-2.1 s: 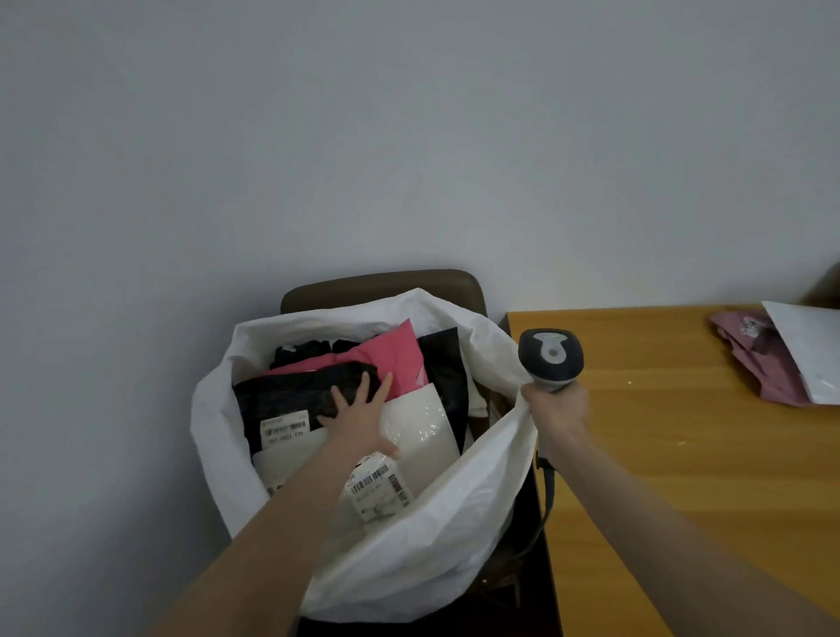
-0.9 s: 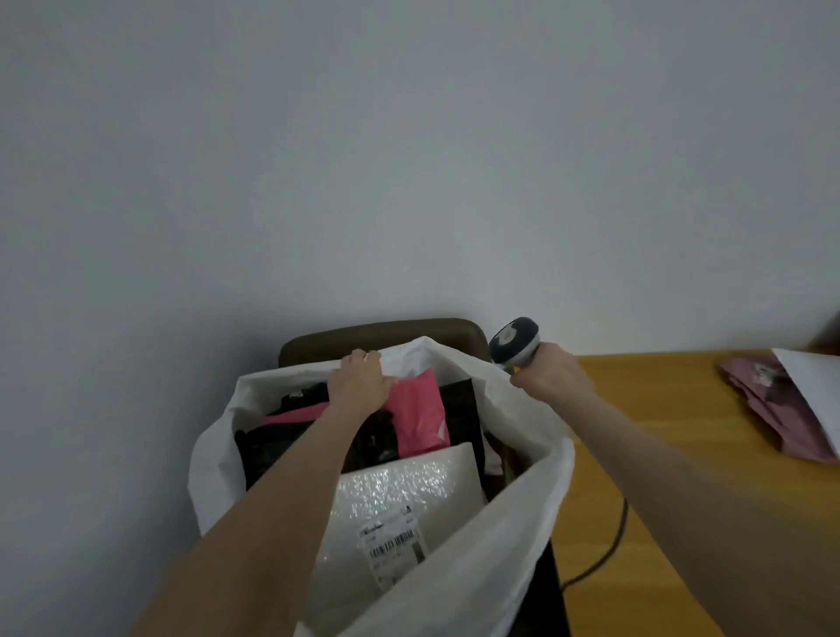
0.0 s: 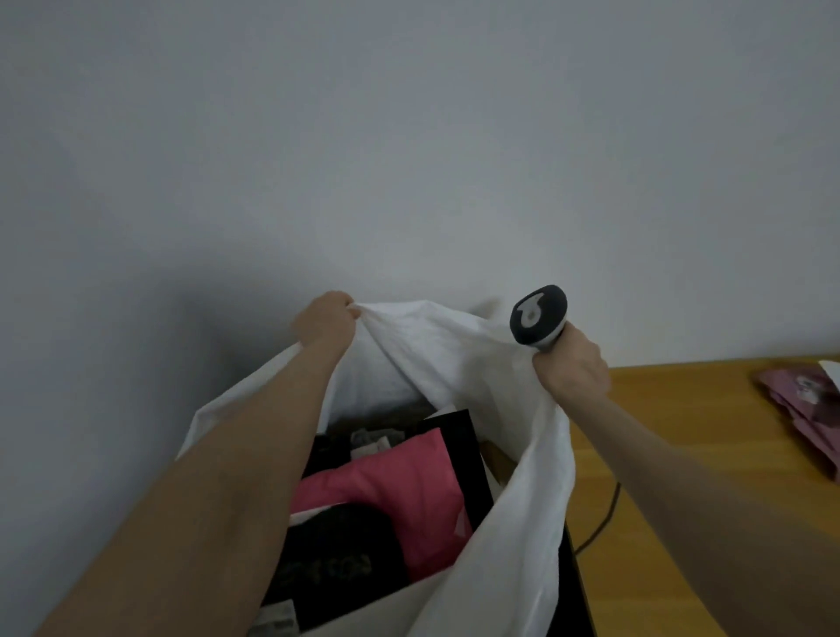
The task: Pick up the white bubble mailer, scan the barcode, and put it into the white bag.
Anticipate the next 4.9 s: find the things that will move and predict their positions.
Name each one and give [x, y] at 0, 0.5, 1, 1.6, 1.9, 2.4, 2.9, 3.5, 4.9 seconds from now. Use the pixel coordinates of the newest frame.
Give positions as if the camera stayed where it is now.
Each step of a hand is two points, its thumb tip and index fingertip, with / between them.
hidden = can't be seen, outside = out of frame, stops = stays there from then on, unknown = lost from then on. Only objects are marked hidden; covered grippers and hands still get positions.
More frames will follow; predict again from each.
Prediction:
barcode scanner: [543, 328] [550, 382] [558, 424] [560, 403] [554, 422] [530, 467] [509, 455] [538, 417] [570, 417]
large white woven bag: [400, 486] [397, 600] [396, 583] [379, 552] [384, 583] [412, 632] [386, 602] [370, 619] [379, 620]
hot pink mailer: [400, 493] [400, 493] [441, 440] [392, 447] stops
black plastic package with label: [335, 565] [335, 565] [388, 539] [344, 512] [363, 536] [346, 580] stops
left hand: [354, 306]/[354, 309] [406, 446]/[370, 394] [389, 408]/[386, 387] [404, 488]/[382, 423] [409, 477]/[378, 419] [262, 507]/[202, 489] [232, 510]/[236, 470] [176, 464]/[215, 417] [279, 427]/[302, 375]
right hand: [552, 352]/[550, 346] [548, 410]/[560, 398] [554, 454]/[562, 448] [555, 432]/[560, 423] [533, 438]/[555, 435] [526, 499]/[531, 493] [501, 478]/[508, 487] [516, 441]/[528, 443] [563, 448]/[567, 435]

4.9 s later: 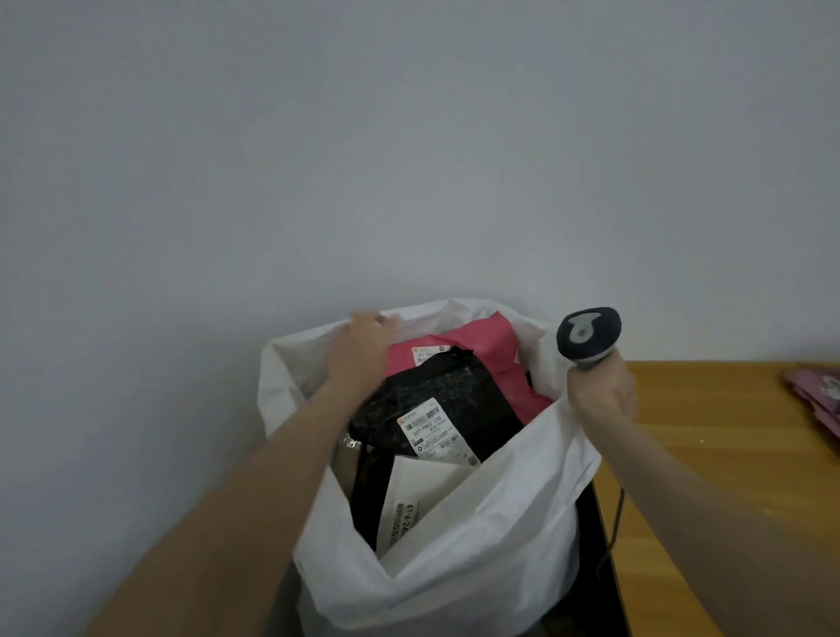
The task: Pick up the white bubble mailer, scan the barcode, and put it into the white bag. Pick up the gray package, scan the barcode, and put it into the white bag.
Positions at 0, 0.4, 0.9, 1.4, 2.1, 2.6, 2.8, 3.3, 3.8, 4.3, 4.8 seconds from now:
barcode scanner: [591, 349] [595, 348] [606, 361] [639, 380] [830, 490] outside outside outside outside outside outside
large white woven bag: [440, 486] [421, 476] [417, 478] [437, 485] [533, 485] stops
hot pink mailer: [472, 355] [472, 355] [408, 376] [410, 370] [414, 380] stops
black plastic package with label: [440, 411] [350, 415] [349, 425] stops
left hand: [376, 346]/[393, 313] [406, 458]/[414, 434] [473, 460]/[473, 418] [495, 419]/[478, 376] [677, 386]/[657, 343] outside outside outside outside outside outside
right hand: [584, 371]/[587, 365] [588, 367]/[591, 361] [603, 383]/[604, 379] [616, 386]/[632, 392] [778, 469]/[775, 477] outside outside outside outside outside outside

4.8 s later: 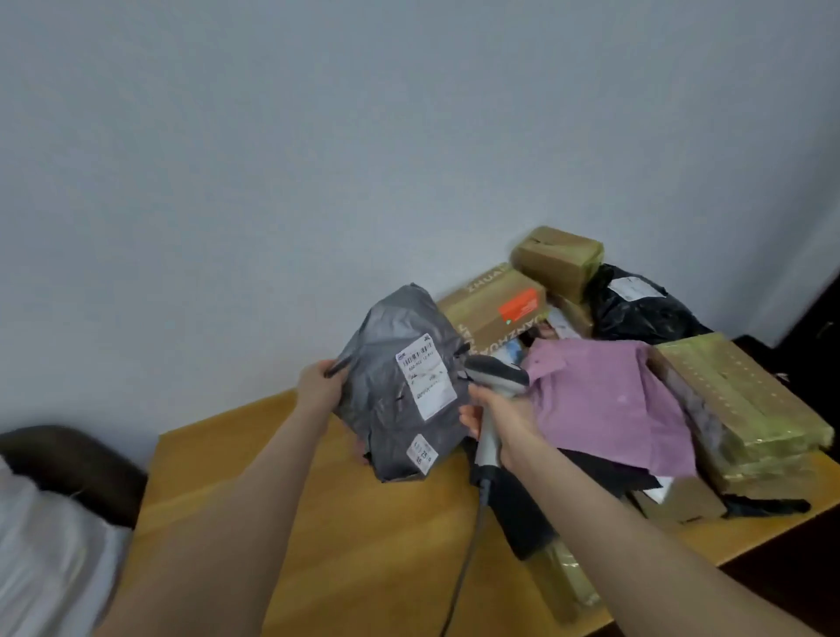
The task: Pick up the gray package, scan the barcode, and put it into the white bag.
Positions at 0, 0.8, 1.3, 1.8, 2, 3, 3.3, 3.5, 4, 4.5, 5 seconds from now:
barcode scanner: [493, 399] [344, 486] [342, 483] [317, 473] [300, 477] [287, 489] [236, 463] [127, 438] outside outside [282, 431]
gray plastic package: [404, 384] [311, 530] [321, 523] [295, 468] [289, 463] [270, 462] [222, 448] [103, 432] outside outside outside
left hand: [346, 369]/[352, 368] [292, 509]/[254, 521] [272, 506]/[274, 513] [243, 458]/[237, 460] [233, 458]/[228, 460] [204, 463]/[202, 462] [136, 454]/[141, 452] outside outside outside [210, 410]/[213, 389]
right hand: [466, 390]/[468, 401] [317, 493]/[331, 489] [319, 489]/[328, 487] [294, 480]/[294, 490] [278, 492]/[277, 500] [263, 508]/[265, 510] [207, 483]/[206, 491] [95, 458]/[94, 470] outside outside [267, 433]/[257, 442]

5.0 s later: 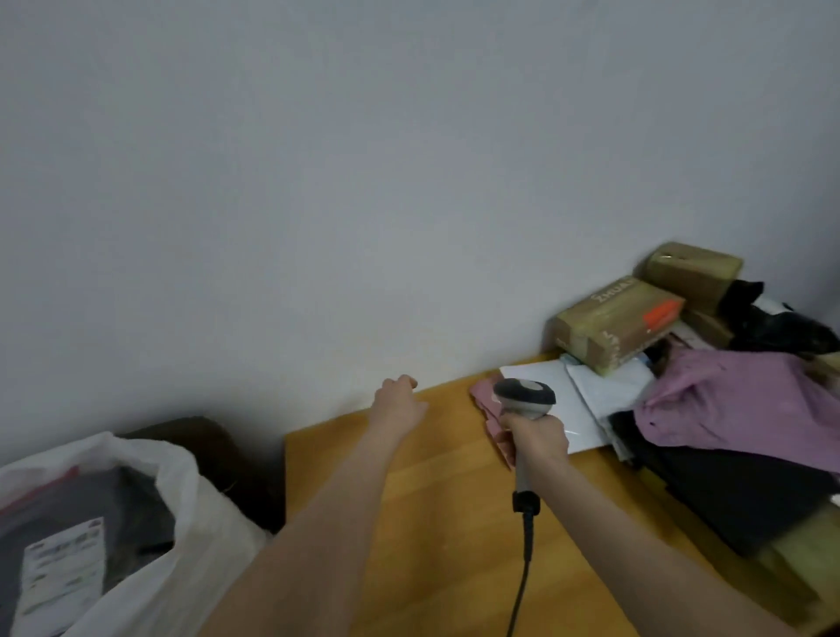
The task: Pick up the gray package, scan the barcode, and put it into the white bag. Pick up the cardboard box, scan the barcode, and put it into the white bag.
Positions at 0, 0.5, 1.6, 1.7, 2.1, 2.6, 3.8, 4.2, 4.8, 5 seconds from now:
barcode scanner: [525, 420] [663, 350] [642, 334] [618, 344] [521, 425] [534, 436] [586, 446] [540, 401] [545, 450] [542, 444]
cardboard box with orange sticker: [617, 322] [617, 322] [562, 349] [540, 351] [434, 447] [473, 456] [504, 475] [495, 470] [462, 482] [453, 468]
left hand: [422, 400]/[411, 381] [582, 350]/[552, 340] [548, 330]/[537, 332] [523, 335]/[511, 335] [410, 460]/[396, 441] [457, 465]/[435, 448] [472, 496]/[451, 498] [455, 490]/[437, 517] [419, 489]/[410, 503] [416, 487]/[393, 488]
right hand: [504, 422]/[499, 431] [640, 350]/[642, 355] [618, 327]/[617, 331] [596, 335]/[598, 340] [497, 418]/[502, 421] [507, 427]/[515, 430] [559, 446]/[569, 446] [521, 411]/[527, 408] [522, 453]/[525, 445] [517, 446]/[519, 437]

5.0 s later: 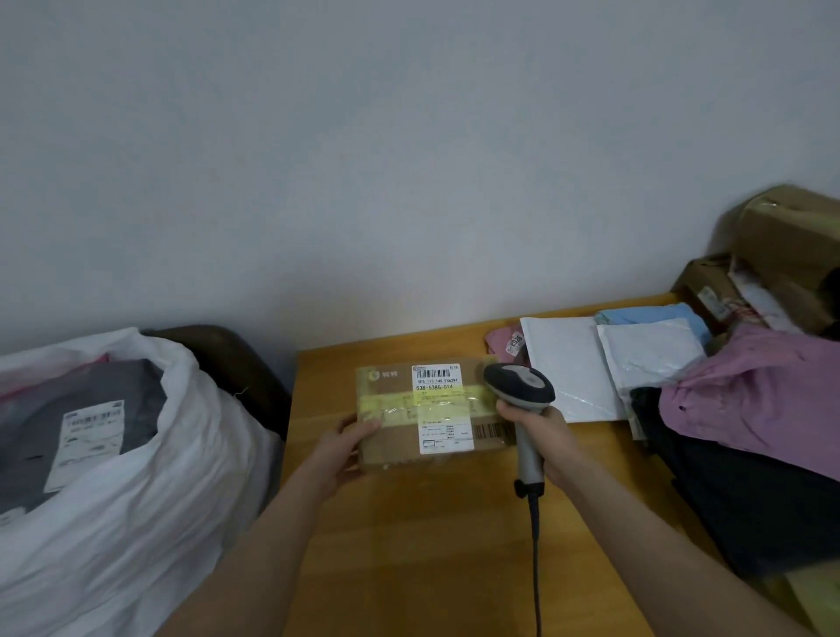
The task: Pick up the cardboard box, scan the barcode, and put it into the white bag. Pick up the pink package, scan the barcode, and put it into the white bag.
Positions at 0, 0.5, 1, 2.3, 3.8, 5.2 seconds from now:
barcode scanner: [522, 410] [463, 428] [457, 438] [194, 400] [637, 378] outside
cardboard box with orange sticker: [433, 414] [406, 401] [403, 409] [44, 447] hidden hidden
light pink package: [761, 398] [761, 398] [761, 398] [761, 398] [761, 398] [808, 372]
left hand: [384, 427]/[369, 422] [359, 419]/[340, 397] [355, 427]/[332, 405] [13, 428]/[1, 387] [550, 373]/[539, 356] outside/[835, 375]
right hand: [493, 408]/[501, 398] [433, 431]/[436, 440] [427, 446]/[429, 454] [157, 420]/[189, 413] [607, 374]/[608, 381] outside

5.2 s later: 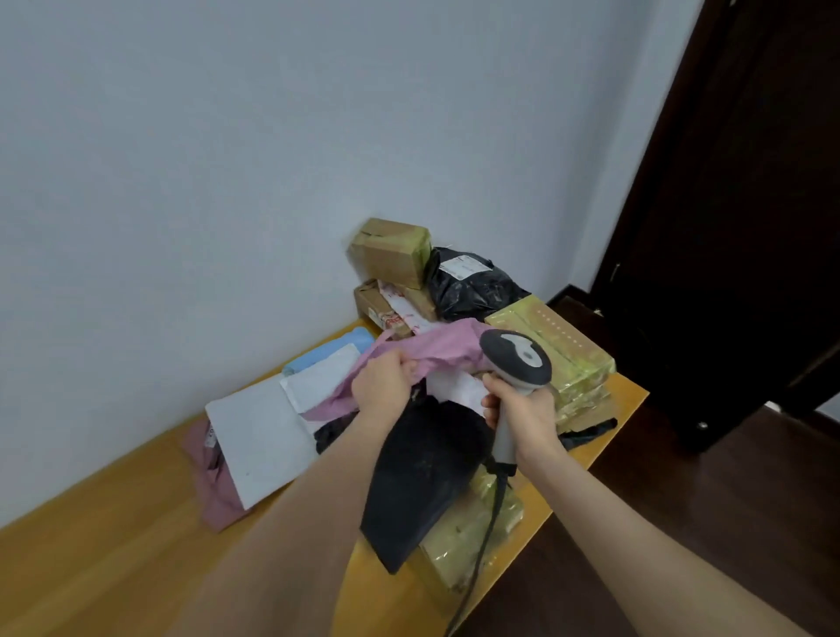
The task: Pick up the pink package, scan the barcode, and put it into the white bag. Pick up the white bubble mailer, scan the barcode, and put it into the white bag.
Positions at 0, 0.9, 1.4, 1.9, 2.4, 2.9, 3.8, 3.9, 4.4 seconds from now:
barcode scanner: [512, 382] [213, 435] [122, 453] [12, 567] outside outside outside outside outside
light pink package: [413, 361] outside outside outside outside outside hidden hidden hidden
left hand: [407, 358]/[407, 363] outside outside outside outside outside unknown
right hand: [483, 382]/[487, 389] [167, 459]/[196, 444] [79, 497]/[108, 464] outside outside outside outside outside outside

